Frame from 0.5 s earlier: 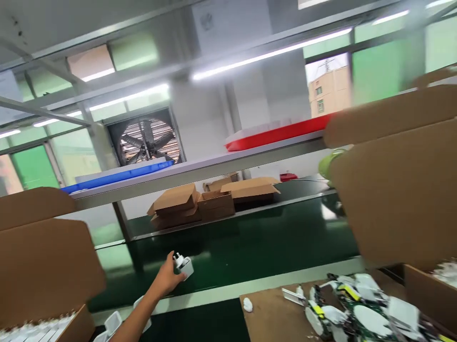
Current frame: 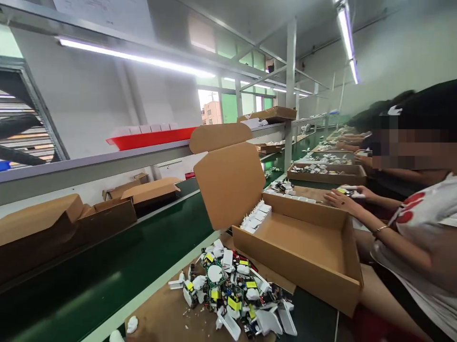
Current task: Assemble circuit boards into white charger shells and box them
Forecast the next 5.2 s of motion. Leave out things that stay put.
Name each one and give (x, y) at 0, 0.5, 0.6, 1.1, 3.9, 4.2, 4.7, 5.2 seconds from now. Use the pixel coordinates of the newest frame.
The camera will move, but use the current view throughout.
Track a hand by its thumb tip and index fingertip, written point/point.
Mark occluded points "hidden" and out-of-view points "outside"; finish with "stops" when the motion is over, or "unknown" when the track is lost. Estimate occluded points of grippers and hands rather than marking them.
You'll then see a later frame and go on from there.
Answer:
white charger with plug cap: outside outside outside outside (106, 332) stops

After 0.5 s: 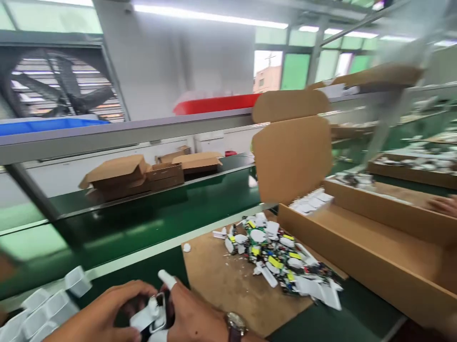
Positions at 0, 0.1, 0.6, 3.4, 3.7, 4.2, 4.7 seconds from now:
white charger with plug cap: (152, 316) (153, 315) (156, 308) (173, 251) stops
green circuit board with white plug cap: hidden hidden hidden (163, 312) (166, 306) (160, 297) (162, 292)
left hand: (134, 339)/(145, 294) (143, 338)/(153, 296) (160, 328)/(161, 301) unknown
right hand: outside/(153, 288) outside/(154, 279) (156, 339)/(158, 275) (162, 292)/(170, 297) (174, 326)/(167, 291) (184, 302)/(164, 290) (181, 297)/(166, 291)

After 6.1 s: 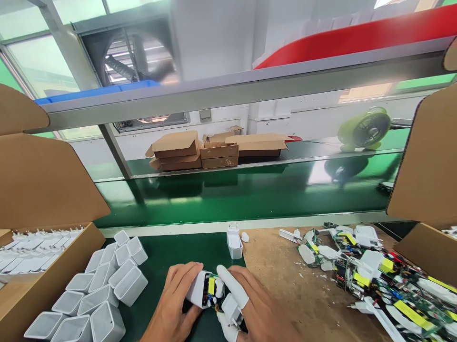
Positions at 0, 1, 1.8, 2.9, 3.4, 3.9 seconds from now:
white charger shell: (199, 289) (199, 292) (210, 295) (214, 294) (209, 294) (207, 286)
green circuit board with white plug cap: (216, 290) (213, 292) (207, 291) (213, 286) (207, 287) (206, 281)
left hand: (195, 294)/(203, 268) (200, 298)/(204, 270) (208, 305)/(215, 281) (209, 275)/(202, 282) (207, 279)/(200, 281) (175, 262)/(187, 261)
right hand: (244, 319)/(219, 288) (240, 322)/(221, 312) (225, 306)/(213, 283) (247, 322)/(218, 270) (224, 308)/(203, 289) (223, 297)/(205, 286)

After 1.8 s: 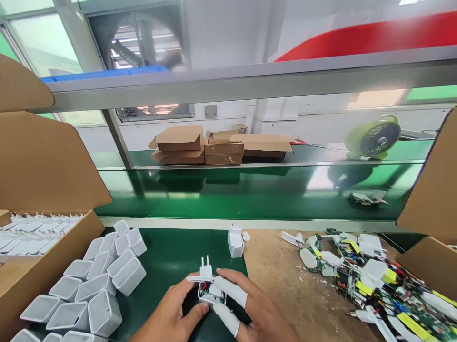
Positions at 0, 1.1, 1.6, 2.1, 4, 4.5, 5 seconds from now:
white charger shell: (211, 293) (212, 292) (205, 292) (205, 283) (215, 290) (216, 294) (215, 284)
green circuit board with white plug cap: (208, 288) (212, 284) (208, 284) (207, 279) (210, 279) hidden hidden
left hand: (208, 302)/(215, 278) (211, 273)/(202, 278) (208, 277)/(201, 277) (177, 258)/(188, 257) (216, 297)/(204, 248) (222, 313)/(207, 267) (217, 304)/(207, 262)
right hand: (225, 304)/(215, 282) (244, 321)/(218, 268) (222, 305)/(203, 286) (223, 295)/(206, 283) (231, 308)/(214, 291) (224, 280)/(211, 286) (222, 286)/(217, 273)

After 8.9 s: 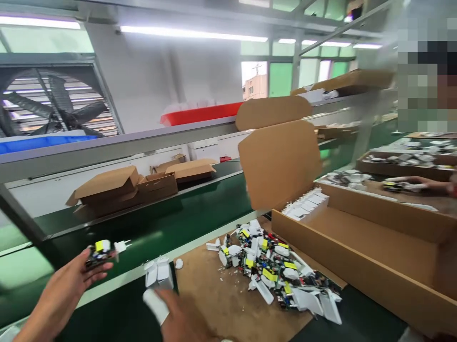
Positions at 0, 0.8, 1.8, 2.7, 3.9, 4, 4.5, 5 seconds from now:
green circuit board with white plug cap: (103, 253) (139, 337) (139, 293) (124, 319) (117, 318) (118, 319) (114, 319) (120, 320)
left hand: (91, 250)/(103, 250) outside (106, 341)/(121, 305) (125, 339)/(119, 299) outside/(118, 301) stops
right hand: outside/(143, 294) (161, 341)/(149, 323) (162, 304)/(152, 277) (156, 330)/(134, 305) (153, 325)/(128, 303) (153, 328)/(128, 303) (149, 322)/(128, 302) (154, 324)/(133, 313)

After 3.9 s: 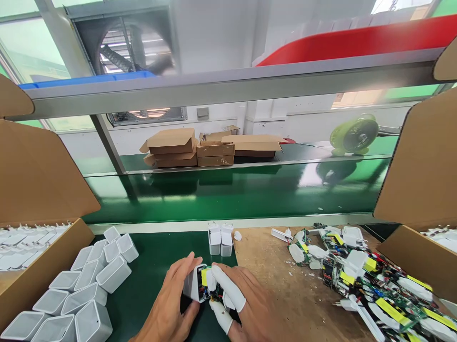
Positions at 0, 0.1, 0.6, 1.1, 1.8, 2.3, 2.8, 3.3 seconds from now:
green circuit board with white plug cap: (206, 282) (206, 283) (206, 283) (206, 283) (209, 292) (203, 293) hidden hidden
white charger shell: (194, 284) (194, 284) (194, 284) (194, 284) (208, 294) (204, 299) (208, 292) (208, 294)
left hand: (189, 292)/(192, 256) (190, 291)/(192, 256) (190, 291)/(193, 256) (192, 292)/(193, 256) (198, 321)/(201, 261) (191, 285)/(183, 292) (196, 305)/(191, 258) (211, 330)/(187, 260)
right hand: (230, 300)/(209, 268) (229, 302)/(209, 267) (229, 297)/(210, 268) (229, 298)/(211, 278) (225, 304)/(206, 278) (223, 306)/(201, 291) (227, 311)/(201, 297) (216, 277)/(204, 281)

